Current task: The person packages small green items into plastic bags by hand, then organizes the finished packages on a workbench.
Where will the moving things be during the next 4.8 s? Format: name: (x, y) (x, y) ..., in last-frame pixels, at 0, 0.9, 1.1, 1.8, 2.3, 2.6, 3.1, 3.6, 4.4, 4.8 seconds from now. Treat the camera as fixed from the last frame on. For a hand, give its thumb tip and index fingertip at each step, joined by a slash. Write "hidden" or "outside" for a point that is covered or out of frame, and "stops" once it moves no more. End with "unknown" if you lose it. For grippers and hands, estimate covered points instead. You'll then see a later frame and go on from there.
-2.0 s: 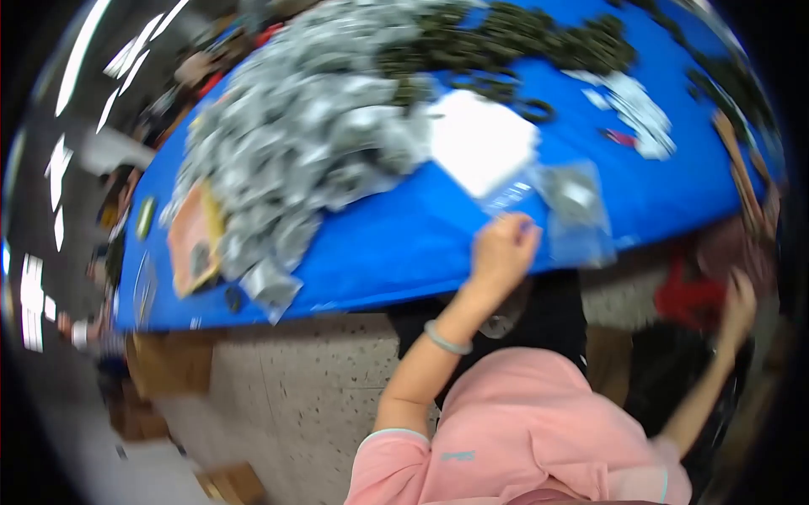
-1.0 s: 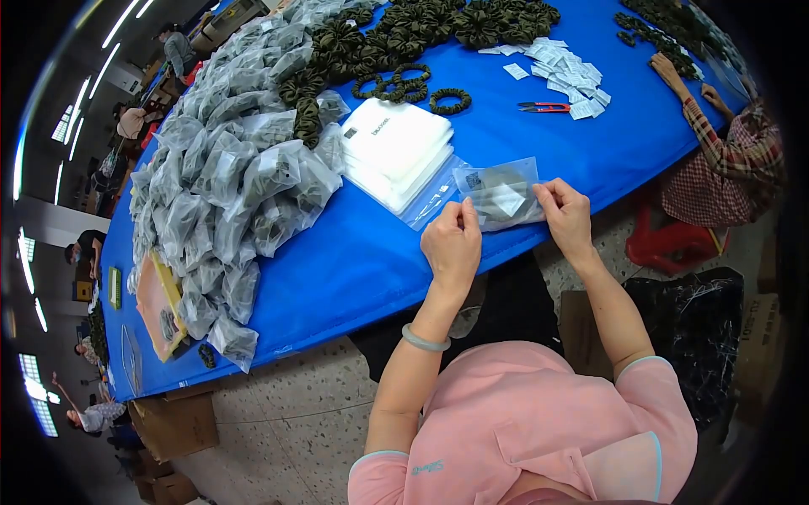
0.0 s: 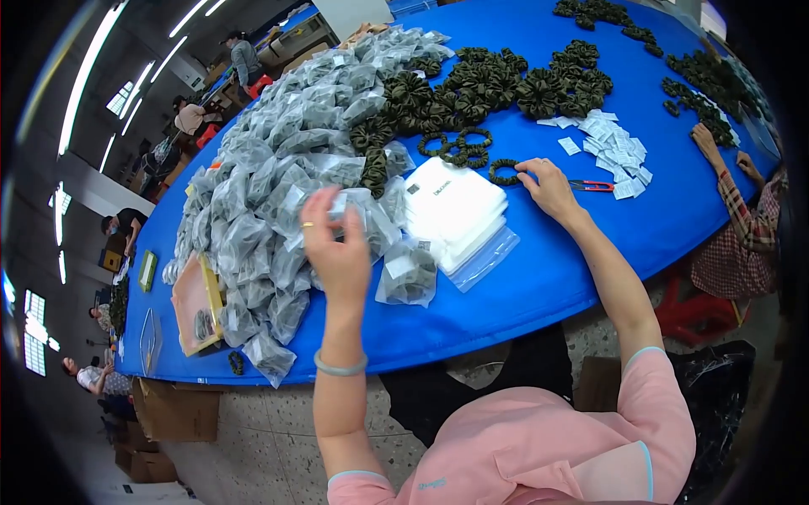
clear plastic bag packed with green scrunchies: (407, 274) (353, 297) (348, 291) (242, 187) hidden hidden hidden hidden hidden hidden
thin green scrunchie: (506, 172) (498, 172) (496, 173) (505, 165) (509, 168) (523, 157) (542, 196) (542, 199) hidden hidden
large green scrunchie: (375, 172) (375, 172) (375, 172) (375, 172) (376, 163) (427, 188) (555, 265) (550, 273) (537, 283) (537, 284)
small white sachet: (569, 146) hidden hidden hidden hidden hidden (548, 197) hidden hidden hidden
left hand: (359, 213)/(340, 187) (372, 312)/(348, 287) (354, 304)/(327, 277) (267, 174)/(237, 169) (405, 177)/(391, 171) (379, 172)/(368, 168) (532, 280)/(542, 257) (534, 301)/(533, 268) (518, 283)/(519, 266) (439, 220)/(440, 217)
right hand: (521, 177)/(518, 170) (498, 185)/(489, 167) (499, 186)/(488, 168) (516, 177)/(507, 160) (518, 178)/(506, 160) (531, 174)/(523, 157) (560, 212)/(550, 196) (550, 214)/(543, 201) (549, 304)/(543, 268) (556, 304)/(543, 271)

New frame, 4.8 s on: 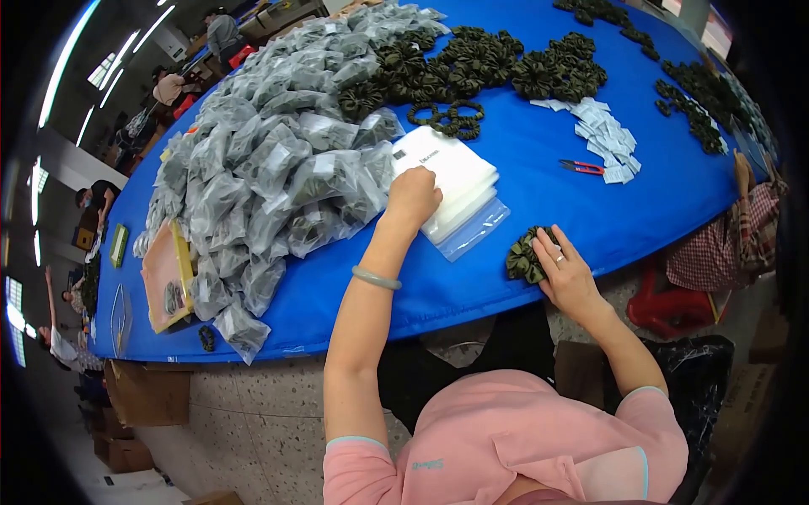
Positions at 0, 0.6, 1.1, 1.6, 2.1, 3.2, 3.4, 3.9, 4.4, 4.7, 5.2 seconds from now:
clear plastic bag with printed label: (445, 172) (445, 169) (439, 167) (445, 176) (519, 226) (532, 202) (526, 199) (501, 222) (528, 228) (545, 222) (542, 231)
large green scrunchie: (528, 256) (526, 258) (529, 257) (533, 254) (571, 262) (542, 229) (535, 228) (514, 230) (521, 221) (545, 217) (540, 216)
small white sachet: hidden hidden hidden hidden hidden hidden hidden (527, 225) (526, 218) (559, 223) (553, 215)
left hand: (428, 187)/(429, 185) (423, 172)/(420, 172) (428, 176)/(428, 177) (425, 173)/(425, 170) (519, 249)/(520, 248) (518, 237)/(510, 237) (521, 254)/(511, 259) (504, 267)/(496, 267) (510, 234)/(504, 206) (530, 256)/(512, 268) (521, 266)/(512, 288)
right hand: (546, 279)/(536, 244) (547, 276)/(533, 246) (550, 274)/(538, 242) (552, 269)/(539, 239) (575, 283)/(587, 249) (555, 247)/(558, 224) (549, 245)/(552, 223) (532, 256)/(535, 220) (558, 270)/(558, 257) (548, 248)/(577, 212) (565, 242)/(574, 230)

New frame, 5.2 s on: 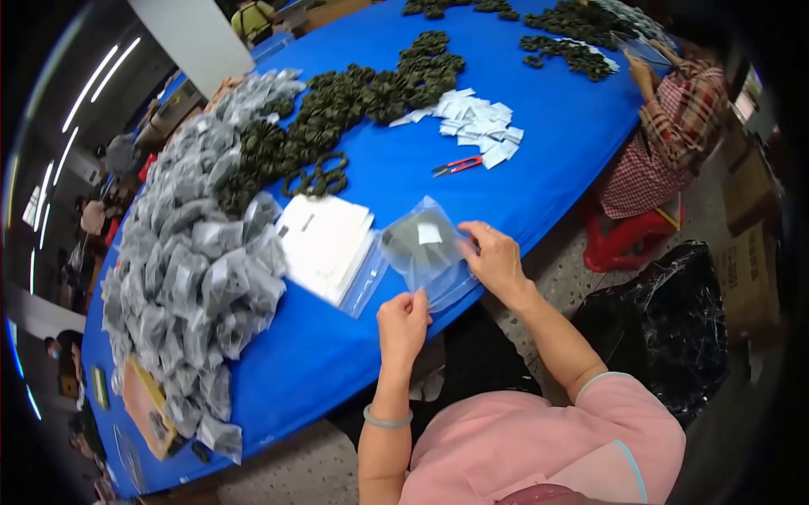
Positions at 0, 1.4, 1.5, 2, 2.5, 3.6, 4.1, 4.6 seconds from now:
clear plastic bag with printed label: (429, 252) (437, 271) (437, 271) (433, 265) (428, 267) hidden hidden hidden
large green scrunchie: (418, 240) (428, 253) (428, 253) (430, 263) (426, 266) hidden hidden hidden
small white sachet: (430, 234) (442, 244) (442, 244) (444, 259) (445, 259) hidden hidden hidden
left hand: (420, 296)/(421, 318) (412, 308)/(414, 318) (404, 295)/(399, 297) (411, 291)/(414, 304) (407, 283)/(374, 273) (324, 260)/(318, 252) stops
right hand: (459, 251)/(462, 235) (687, 258)/(689, 241) (607, 248)/(599, 230) (472, 252)/(471, 259) (449, 265)/(449, 228) (445, 171)/(442, 165) (437, 116)/(440, 107) (437, 117)/(440, 113)

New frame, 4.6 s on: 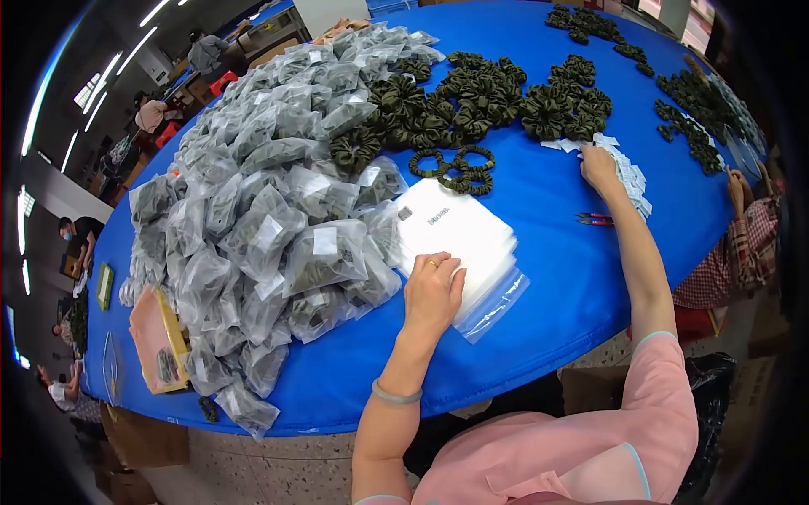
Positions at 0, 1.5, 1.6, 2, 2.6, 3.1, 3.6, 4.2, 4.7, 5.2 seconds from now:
clear plastic bag with printed label: (455, 227) (455, 227) (455, 227) (455, 227) (455, 227) (455, 227) (455, 227) (455, 227) (456, 228) (508, 267)
thin green scrunchie: (458, 183) (451, 185) (443, 182) (480, 197) (540, 223) (589, 248) (607, 266) hidden hidden hidden
large green scrunchie: (469, 124) (469, 124) (469, 124) (468, 126) (519, 202) (533, 263) (530, 264) (519, 257) (522, 257) (587, 225)
small white sachet: (580, 154) hidden hidden hidden (529, 217) (596, 252) (614, 269) (531, 272) (540, 297) (549, 324)
right hand: (584, 157)/(587, 153) (456, 174)/(452, 167) (449, 174)/(445, 165) (464, 144)/(461, 126) (534, 219)/(525, 196) (604, 256)/(595, 237) (626, 272)/(618, 254) (534, 294)/(535, 263) (533, 294)/(532, 264) (600, 260)/(599, 236)

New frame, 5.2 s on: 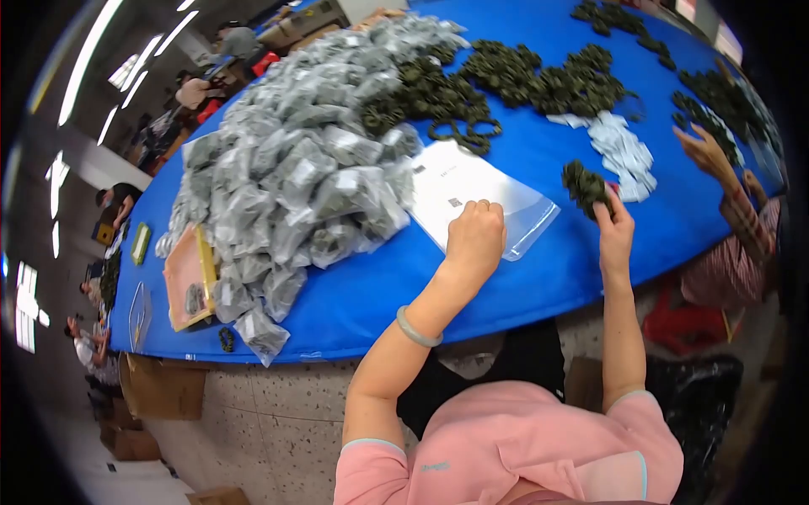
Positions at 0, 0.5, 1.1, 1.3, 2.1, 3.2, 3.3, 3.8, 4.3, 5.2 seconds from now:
clear plastic bag with printed label: (501, 210) (526, 231) (524, 230) (524, 232) (558, 264) (542, 243) (543, 244) (541, 251) (542, 250) (560, 261)
large green scrunchie: (585, 188) (537, 285) (532, 245) (526, 242) (552, 253) (543, 237) (543, 238) (535, 241) (544, 247) (563, 254)
small white sachet: (537, 265) (543, 291) (535, 265) (532, 257) (549, 261) (547, 229) (546, 230) (540, 235) (547, 241) (568, 253)
left hand: (494, 224)/(491, 227) (518, 262)/(514, 263) (525, 257)/(521, 249) (502, 247)/(503, 243) (546, 281)/(517, 255) (538, 271)/(530, 270) (530, 273)/(523, 277) (530, 286)/(523, 302) (533, 296)/(534, 315) (543, 289)/(540, 285)
right hand: (588, 211)/(588, 190) (557, 301)/(549, 283) (544, 273)/(537, 254) (539, 272)/(532, 251) (561, 298)/(557, 267) (555, 244)/(569, 223) (557, 244)/(570, 225) (571, 257)/(578, 254) (543, 309)/(544, 306) (588, 299)/(587, 294)

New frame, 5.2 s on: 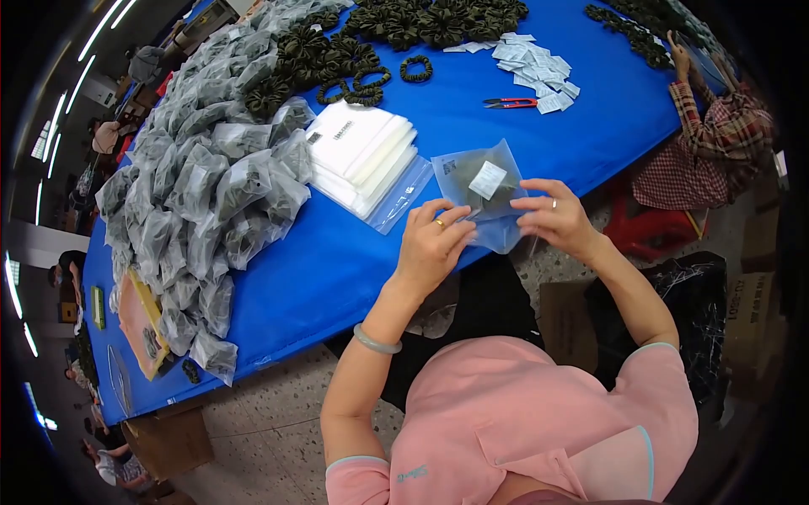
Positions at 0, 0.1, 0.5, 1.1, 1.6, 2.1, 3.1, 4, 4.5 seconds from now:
clear plastic bag with printed label: (483, 191) (481, 186) (478, 193) (480, 195) (463, 184) hidden hidden hidden hidden
large green scrunchie: (482, 181) (480, 182) (478, 193) (472, 188) (466, 188) hidden hidden hidden hidden
left hand: (469, 225)/(465, 222) (464, 219)/(461, 221) (450, 218)/(443, 218) (520, 219)/(514, 180) (467, 209)/(457, 156) (273, 147)/(231, 128) (365, 156)/(361, 146) stops
right hand: (526, 224)/(524, 219) (526, 199)/(525, 203) (523, 180)/(527, 180) (697, 289)/(699, 280) (569, 156)/(563, 138) (539, 287)/(538, 287) (417, 74)/(415, 74) (505, 60)/(506, 59) (425, 122)/(416, 105)

